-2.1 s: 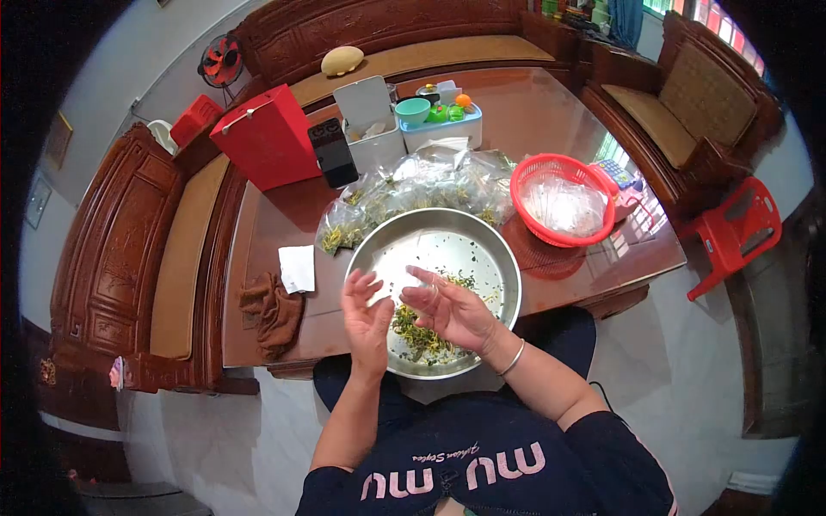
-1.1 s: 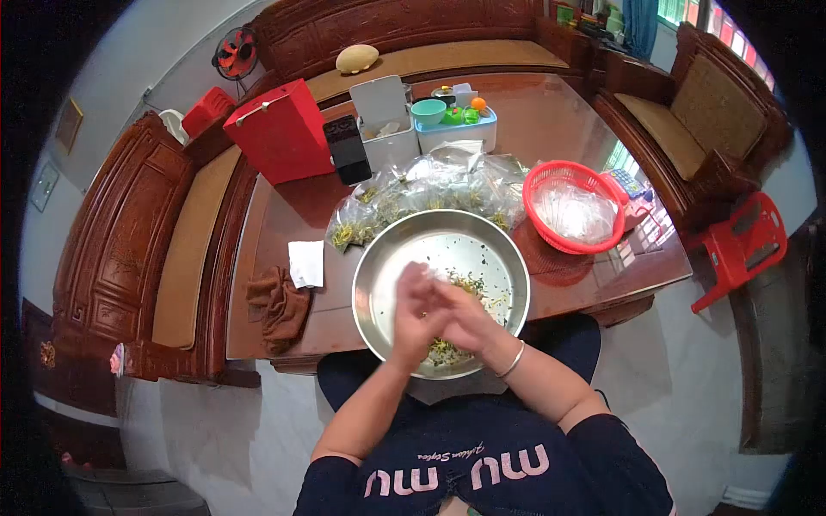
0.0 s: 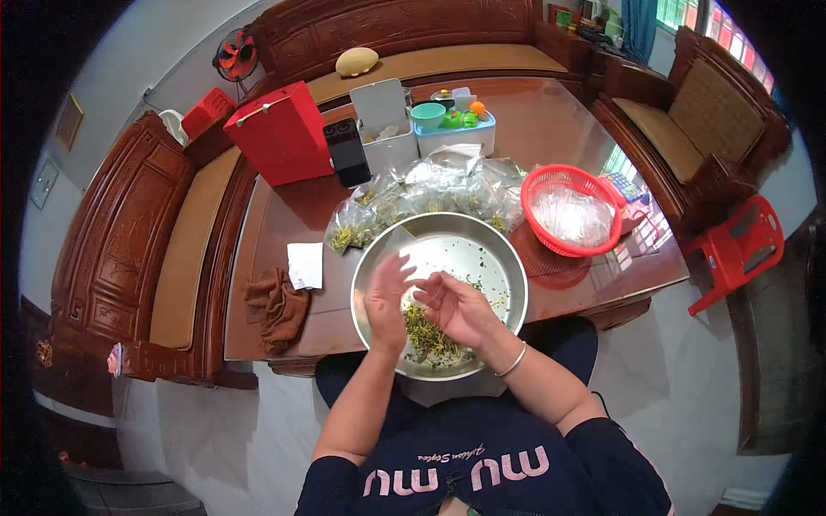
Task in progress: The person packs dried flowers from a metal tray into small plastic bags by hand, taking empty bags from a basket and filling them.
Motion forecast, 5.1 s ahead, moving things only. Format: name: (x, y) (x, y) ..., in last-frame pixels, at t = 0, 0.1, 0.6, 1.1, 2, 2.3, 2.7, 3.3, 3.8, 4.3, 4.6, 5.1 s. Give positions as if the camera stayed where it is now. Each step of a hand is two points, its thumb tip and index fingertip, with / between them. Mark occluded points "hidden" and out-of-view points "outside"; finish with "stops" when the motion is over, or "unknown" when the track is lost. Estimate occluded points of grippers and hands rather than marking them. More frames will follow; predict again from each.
small clear plastic bag: (418, 283) (414, 284) (427, 290) (428, 292) (424, 295) (532, 227) (576, 212) hidden hidden hidden hidden hidden
small clear plastic bag: hidden hidden hidden hidden hidden hidden hidden hidden (451, 196) (452, 196) (394, 318) (430, 328)
left hand: (408, 279)/(407, 259) (393, 274)/(399, 259) (392, 280)/(406, 273) (397, 286)/(409, 278) (387, 285)/(396, 276) (356, 297)/(364, 285) (312, 353)/(316, 345) (351, 369)/(337, 361) (348, 368)/(337, 362) (330, 369)/(321, 361) (364, 333)/(367, 319) (419, 339)/(422, 335)
right hand: (441, 279)/(427, 279) (444, 279)/(430, 279) (449, 290)/(441, 290) (456, 283)/(454, 282) (454, 289)/(450, 291) (531, 237)/(527, 237) (590, 214)/(592, 209) (470, 232)/(470, 216) (460, 195)/(465, 189) (469, 209)/(466, 209) (424, 312)/(418, 311) (450, 324)/(445, 321)

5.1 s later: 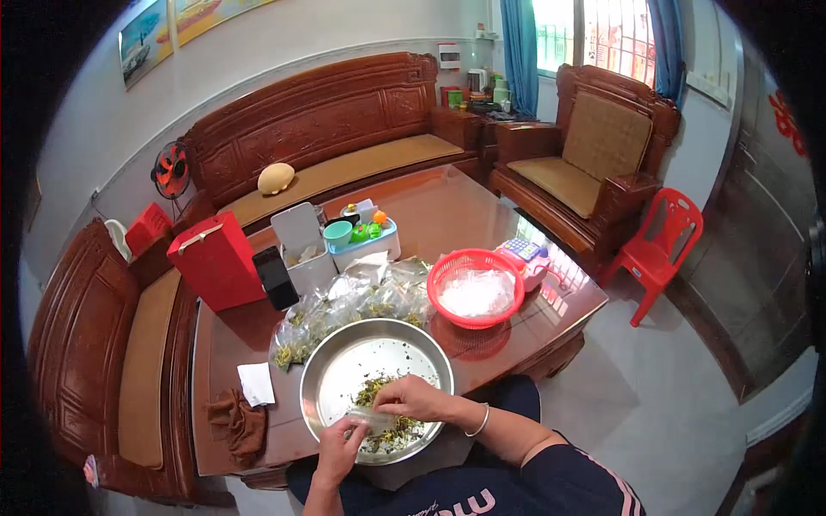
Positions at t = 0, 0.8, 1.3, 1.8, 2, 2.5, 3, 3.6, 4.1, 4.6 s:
small clear plastic bag: (369, 418) (368, 428) (361, 419) (361, 418) (362, 428) (359, 429) (354, 433) (356, 437) (362, 428) (348, 412)
left hand: (363, 429)/(366, 425) (365, 429)/(366, 433) (365, 427)/(370, 432) (358, 432)/(364, 441) (358, 431)/(361, 443) (353, 426)/(352, 428) (351, 425)/(348, 429) (353, 427)/(353, 429) (327, 420)/(349, 419) (338, 435)/(331, 420)
right hand: (383, 411)/(379, 409) (378, 427)/(380, 428) (372, 434)/(383, 432) (375, 416)/(386, 414) (368, 429)/(374, 419) (371, 445)/(367, 433) (364, 450)/(365, 447) (363, 452)/(365, 450) (360, 398)/(362, 402) (369, 382)/(363, 385)

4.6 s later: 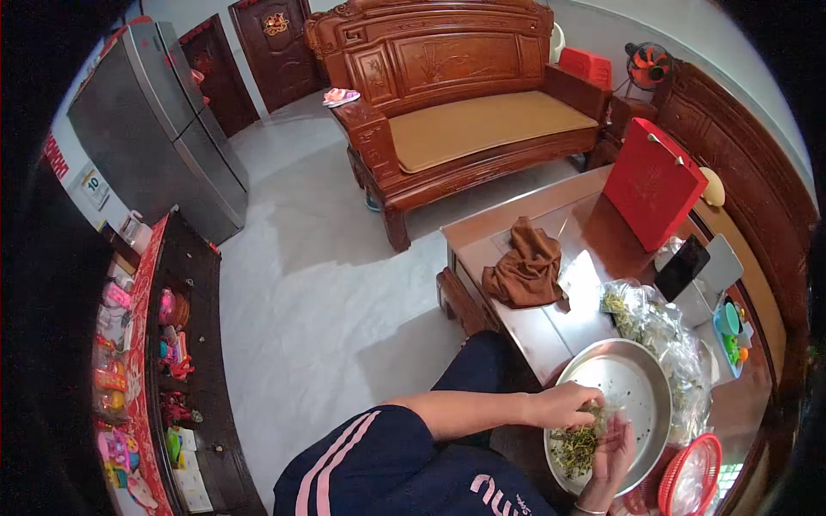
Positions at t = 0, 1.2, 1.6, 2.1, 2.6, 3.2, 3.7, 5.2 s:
small clear plastic bag: (603, 415) (629, 415) (630, 415) (612, 421) (613, 423) (626, 427) stops
left hand: (588, 421)/(599, 406) (629, 406)/(634, 398) (634, 412)/(645, 391) (614, 410)/(616, 411) (620, 420)/(618, 420) (614, 425)/(615, 423) (611, 415)/(613, 418) (616, 411)/(618, 418)
right hand: (629, 424)/(624, 418) (635, 425)/(632, 425) (637, 427)/(634, 430) (631, 426)/(626, 414) (626, 424)/(623, 410) (628, 434)/(626, 426) (657, 439)/(663, 432) (641, 444)/(645, 440)

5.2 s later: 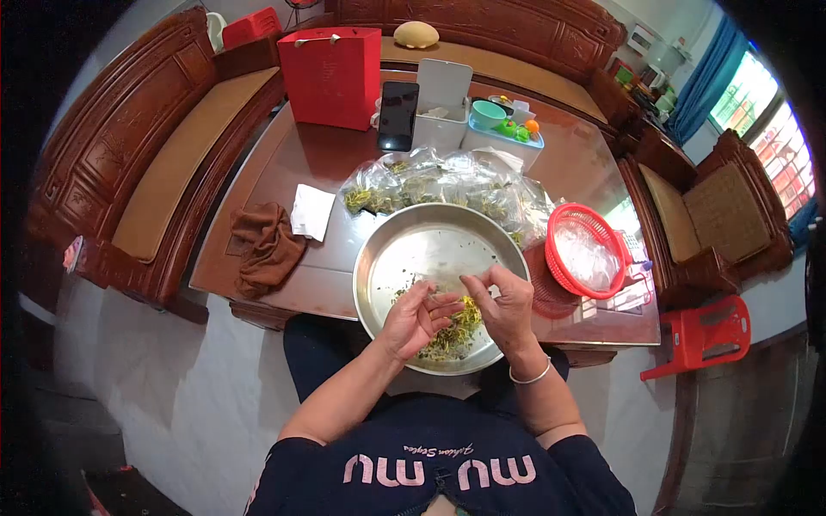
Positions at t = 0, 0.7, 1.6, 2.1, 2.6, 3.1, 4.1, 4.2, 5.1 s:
small clear plastic bag: (447, 284) (448, 284) (448, 280) (448, 284) (452, 279) (454, 283) (594, 253) (597, 254) hidden
left hand: (422, 285)/(431, 288) (424, 288)/(431, 290) (422, 283)/(431, 283) (424, 283)/(433, 283) (427, 286)/(436, 284) (426, 289)/(435, 289) (389, 288)/(393, 286) (383, 288)/(388, 286) (366, 220)/(361, 208)
right hand: (473, 289)/(474, 283) (492, 261)/(494, 243) (477, 293)/(498, 252) (489, 279)/(497, 258) (483, 270)/(480, 267) (480, 274)/(480, 273) (608, 253)/(608, 248) (607, 257)/(613, 249) (537, 292)/(540, 276)

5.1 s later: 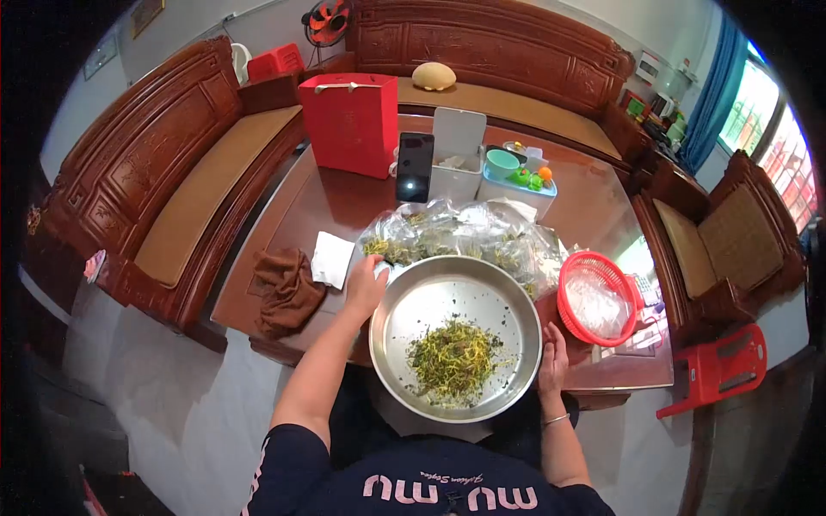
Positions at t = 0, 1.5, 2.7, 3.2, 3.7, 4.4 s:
small clear plastic bag: (379, 246) (444, 337) (444, 349) (446, 346) (449, 322) (450, 334)
left hand: (383, 271)/(379, 260) (425, 360)/(437, 353) (429, 371)/(440, 363) (423, 349)/(432, 345) (432, 348)/(436, 336) (433, 335)/(437, 330)
right hand: (547, 343)/(550, 327) (497, 351)/(503, 329) (477, 361)/(478, 352) (478, 357)/(474, 357) (496, 337)/(488, 333) (481, 339)/(478, 336)

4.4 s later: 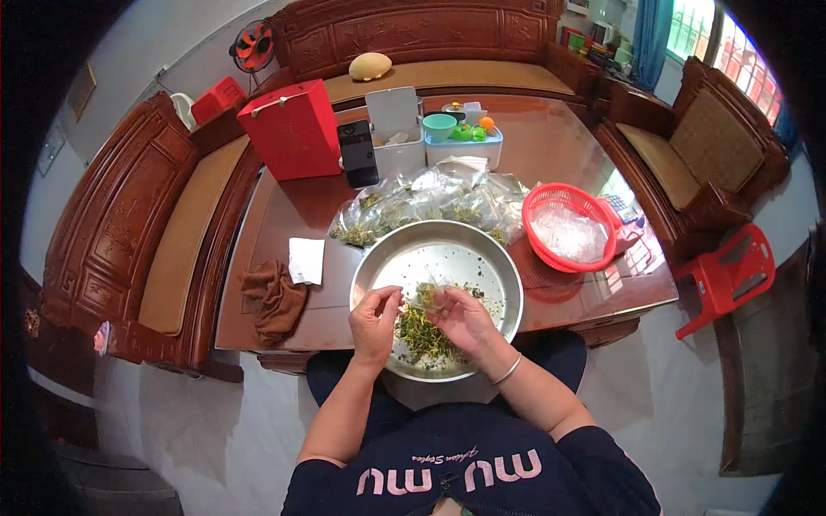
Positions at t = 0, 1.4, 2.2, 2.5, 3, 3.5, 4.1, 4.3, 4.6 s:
small clear plastic bag: (430, 298) (446, 293) (417, 306) (420, 304) (423, 307) (463, 310) (590, 215) (574, 224) hidden
left hand: (398, 298)/(401, 292) (415, 297)/(423, 300) (417, 311)/(421, 300) (417, 312)/(422, 301) (414, 306)/(419, 301) (443, 318)/(447, 310) (363, 314)/(363, 302) (348, 314)/(346, 304) (358, 307)/(350, 297)
right hand: (450, 292)/(446, 290) (446, 297)/(436, 293) (442, 299)/(452, 261) (435, 310)/(429, 294) (449, 301)/(443, 296) (475, 312)/(469, 304) (595, 218)/(600, 210) (594, 220)/(605, 208) (488, 226)/(490, 213)

